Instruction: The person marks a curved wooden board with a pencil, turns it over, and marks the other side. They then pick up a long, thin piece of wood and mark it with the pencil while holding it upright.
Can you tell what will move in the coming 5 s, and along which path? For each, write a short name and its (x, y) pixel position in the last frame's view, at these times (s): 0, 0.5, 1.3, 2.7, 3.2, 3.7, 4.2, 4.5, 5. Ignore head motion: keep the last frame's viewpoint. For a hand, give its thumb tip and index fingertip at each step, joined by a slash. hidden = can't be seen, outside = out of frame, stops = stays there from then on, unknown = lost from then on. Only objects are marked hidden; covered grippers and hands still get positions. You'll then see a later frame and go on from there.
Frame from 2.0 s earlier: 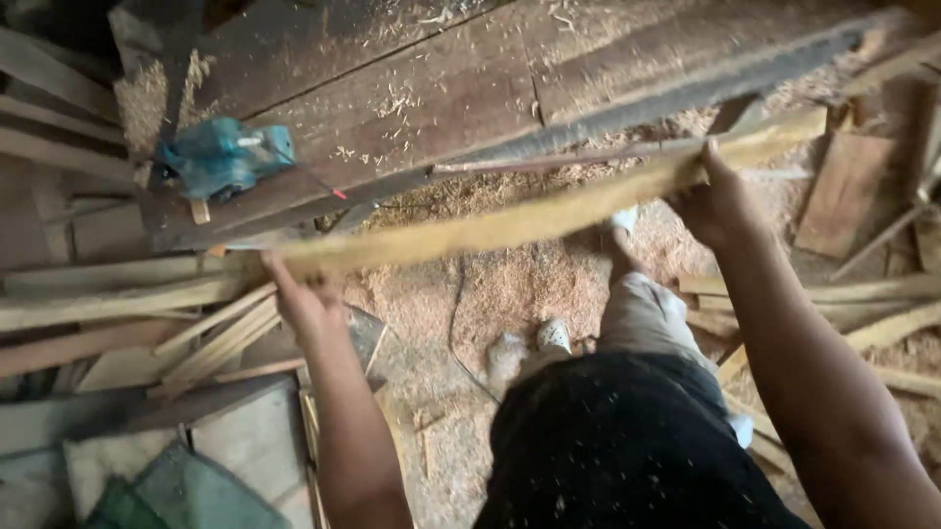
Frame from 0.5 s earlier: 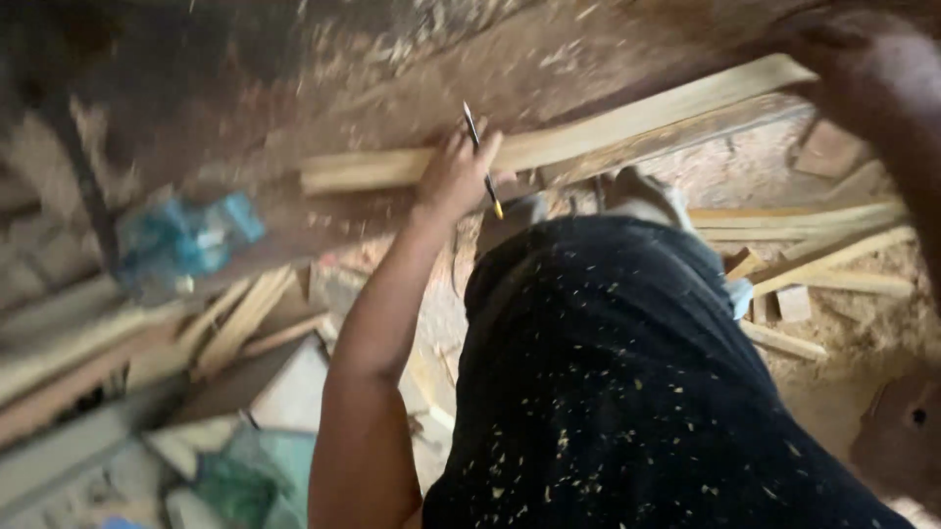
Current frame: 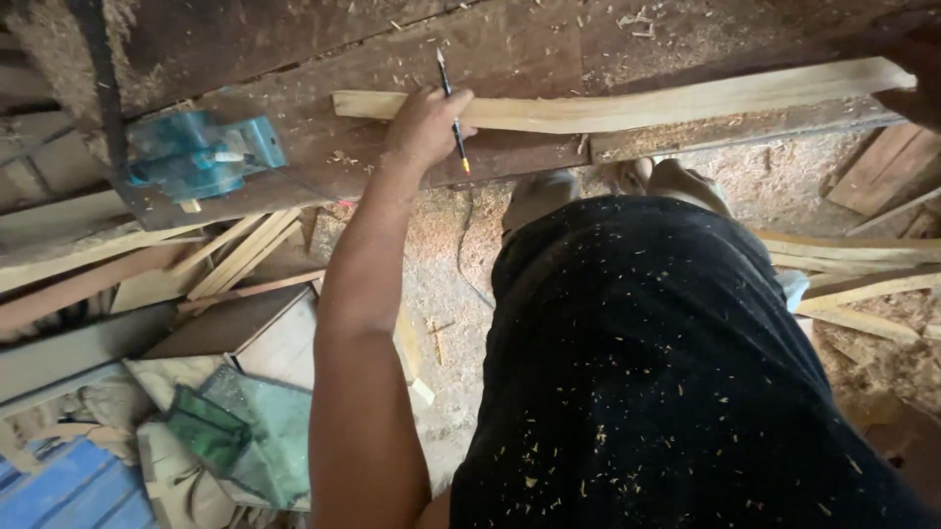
pale smooth curved wooden board: (625, 113) (601, 119) (614, 113) (632, 113) (627, 116) (629, 113) (531, 18) (662, 12) (662, 12)
rough yellowish curved wooden board: hidden hidden hidden hidden hidden hidden (661, 119) (678, 146) outside
black pencil with yellow end: (453, 110) (372, 102) (356, 110) (350, 106) (535, 126) (538, 123) (507, 88) (563, 156) outside
left hand: (477, 132)/(472, 96) (389, 86)/(386, 85) (376, 115)/(378, 87) (372, 126)/(369, 94) (560, 148)/(558, 104) (565, 143)/(560, 102) (546, 87)/(527, 22) (585, 175)/(593, 124) outside

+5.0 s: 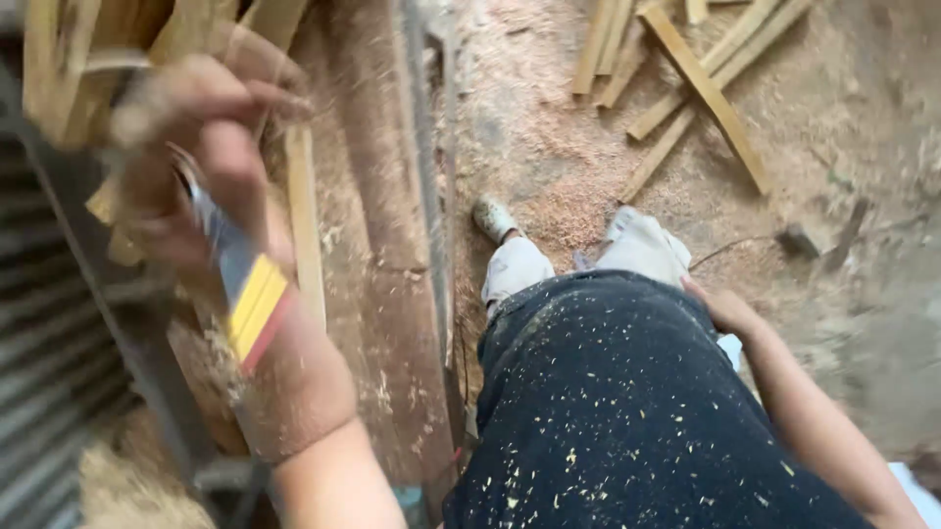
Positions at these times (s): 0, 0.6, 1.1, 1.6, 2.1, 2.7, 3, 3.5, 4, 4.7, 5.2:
black pencil with yellow end: (228, 257) hidden hidden hidden hidden hidden hidden hidden hidden outside outside
long thin bent wooden piece: (706, 96) (706, 96) (723, 108) (743, 121) outside outside outside outside outside outside outside
left hand: (231, 113)/(248, 113) outside (729, 142)/(712, 147) (731, 114)/(733, 129) outside outside outside outside outside outside outside
right hand: (694, 279)/(692, 301) (838, 342)/(823, 348) (755, 394)/(746, 396) (760, 357)/(755, 360) outside outside outside outside outside outside outside

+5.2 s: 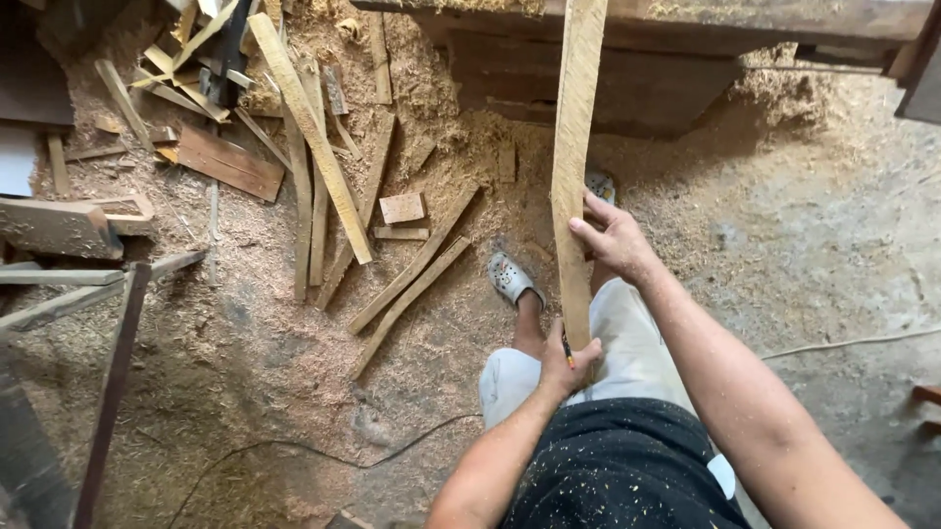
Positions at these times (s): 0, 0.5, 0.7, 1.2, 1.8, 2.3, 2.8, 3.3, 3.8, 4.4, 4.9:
black pencil with yellow end: (566, 350) (559, 330) (556, 311) (557, 267) (547, 320) (549, 307) (547, 292) (547, 269) (550, 256) (557, 248) (561, 241)
long thin bent wooden piece: (570, 154) (566, 143) (565, 136) (571, 117) (562, 139) (563, 134) (563, 123) (562, 104) (564, 89) (567, 80) (570, 81)
left hand: (599, 343)/(577, 323) (591, 323)/(572, 307) (589, 302)/(571, 291) (573, 243)/(577, 253) (560, 298)/(567, 307) (562, 285)/(566, 296) (563, 271)/(563, 277) (563, 245)/(566, 256) (565, 228)/(572, 245) (571, 221)/(578, 236) (578, 210)/(582, 232)
right hand: (572, 226)/(579, 184) (568, 198)/(576, 157) (566, 176)/(574, 134) (576, 127)/(582, 86) (560, 193)/(567, 154) (562, 177)/(565, 135) (561, 149)/(565, 111) (565, 130)/(567, 93) (567, 109)/(575, 70) (573, 94)/(591, 53) (578, 90)/(593, 45)

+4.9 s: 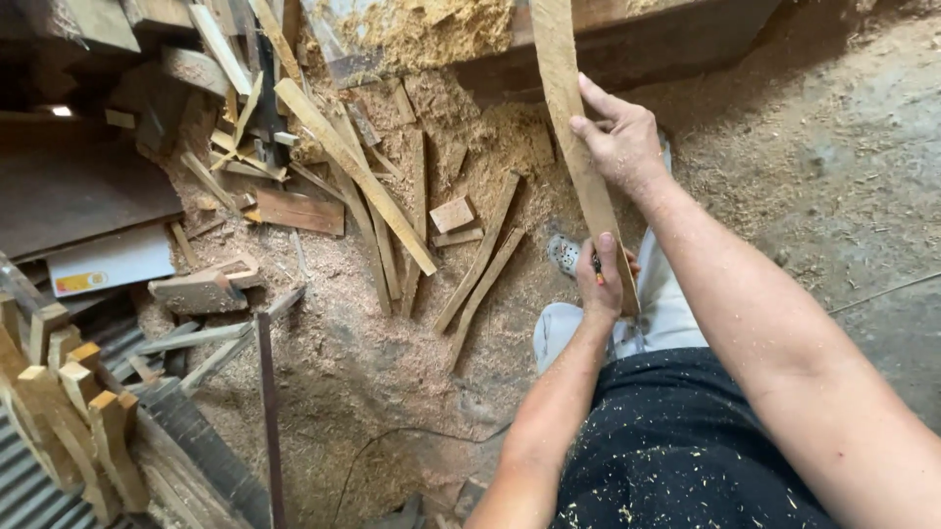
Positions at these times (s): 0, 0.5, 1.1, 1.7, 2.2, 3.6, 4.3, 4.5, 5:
black pencil with yellow end: (595, 266) (598, 253) (594, 251) (589, 248) (593, 242) (595, 235) (595, 267) (595, 282) (596, 233)
long thin bent wooden piece: (566, 110) (568, 95) (555, 6) (563, 72) (564, 58) (563, 41) (561, 59) (563, 86) (562, 33)
left hand: (604, 237)/(618, 247) (607, 222)/(620, 232) (577, 143)/(611, 137) (603, 242)/(614, 252) (602, 210)/(615, 222) (604, 208)/(617, 220) (605, 239)/(616, 245) (601, 253)/(613, 259) (604, 200)/(617, 210)
right hand: (574, 123)/(580, 72) (575, 106)/(580, 55) (565, 10)/outside (563, 41)/outside (562, 23)/outside (563, 17)/outside (564, 68)/(571, 0) (567, 98)/(572, 36) (564, 8)/outside

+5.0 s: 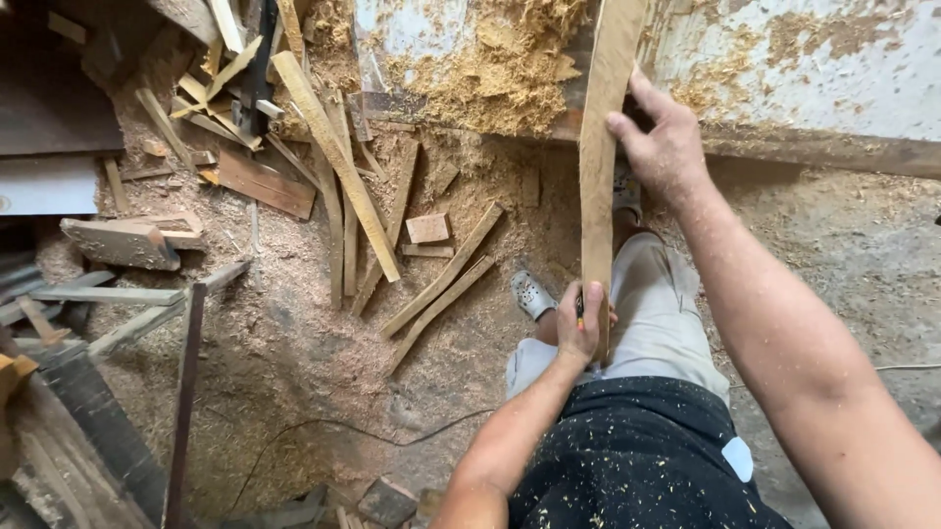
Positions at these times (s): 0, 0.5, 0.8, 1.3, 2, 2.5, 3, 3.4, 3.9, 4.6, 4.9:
black pencil with yellow end: (579, 309) (586, 284) (572, 327) (581, 302) (587, 279) (593, 245) (574, 253) (575, 247) (584, 218) (531, 305) (510, 341)
long thin bent wooden piece: (598, 132) (605, 110) (592, 153) (601, 129) (605, 99) (614, 68) (603, 120) (602, 129) (611, 106) (613, 155) (599, 236)
left hand: (595, 284)/(601, 290) (602, 258)/(607, 269) (586, 308)/(594, 312) (596, 280)/(602, 286) (604, 253)/(608, 265) (612, 215)/(616, 229) (596, 218)/(599, 233) (597, 215)/(598, 229) (605, 187)/(606, 202) (590, 279)/(596, 288) (535, 326)/(581, 359)
right hand: (611, 121)/(629, 65) (621, 73)/(637, 16) (602, 151)/(620, 100) (614, 110)/(629, 57) (620, 65)/(639, 3) outside (606, 143)/(628, 86) (607, 131)/(624, 73) (618, 90)/(636, 31) (635, 198)/(637, 179) (591, 254)/(575, 232)

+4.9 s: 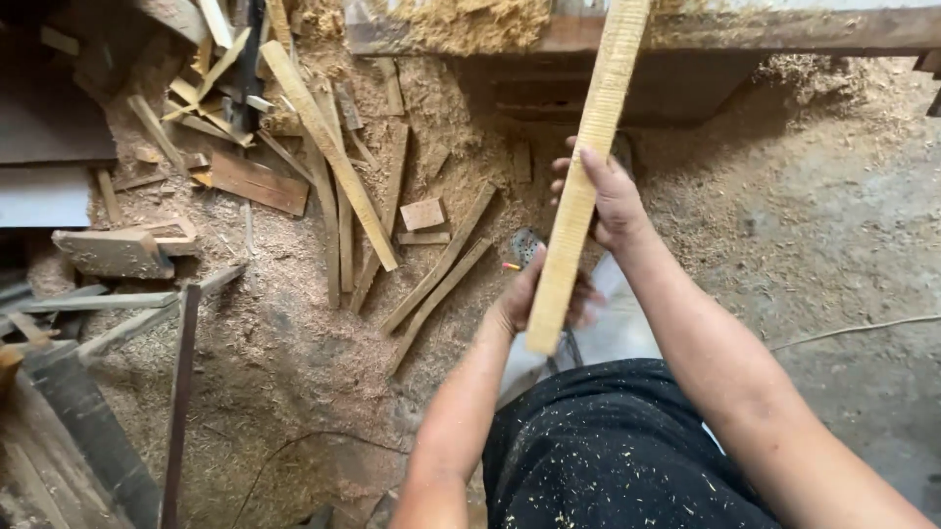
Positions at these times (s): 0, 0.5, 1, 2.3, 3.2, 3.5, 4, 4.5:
black pencil with yellow end: (512, 266) (512, 308) (502, 351) (520, 339) (515, 352) (513, 351) (517, 325) (508, 337)
long thin bent wooden piece: (594, 140) (581, 140) (568, 161) (580, 153) (581, 154) (581, 151) (582, 129) (577, 128)
left hand: (537, 246)/(586, 279) (542, 316)/(520, 287) (528, 358)/(508, 321) (549, 343)/(525, 304) (542, 357)/(516, 319) (541, 360)/(517, 321) (543, 332)/(522, 292) (538, 342)/(513, 305)
right hand: (588, 150)/(569, 145) (588, 166)/(593, 156) (581, 135)/(591, 93) (599, 92)/(608, 46) (592, 122)/(601, 79) (593, 122)/(603, 78) (604, 70)/(614, 24) (588, 98)/(599, 53)

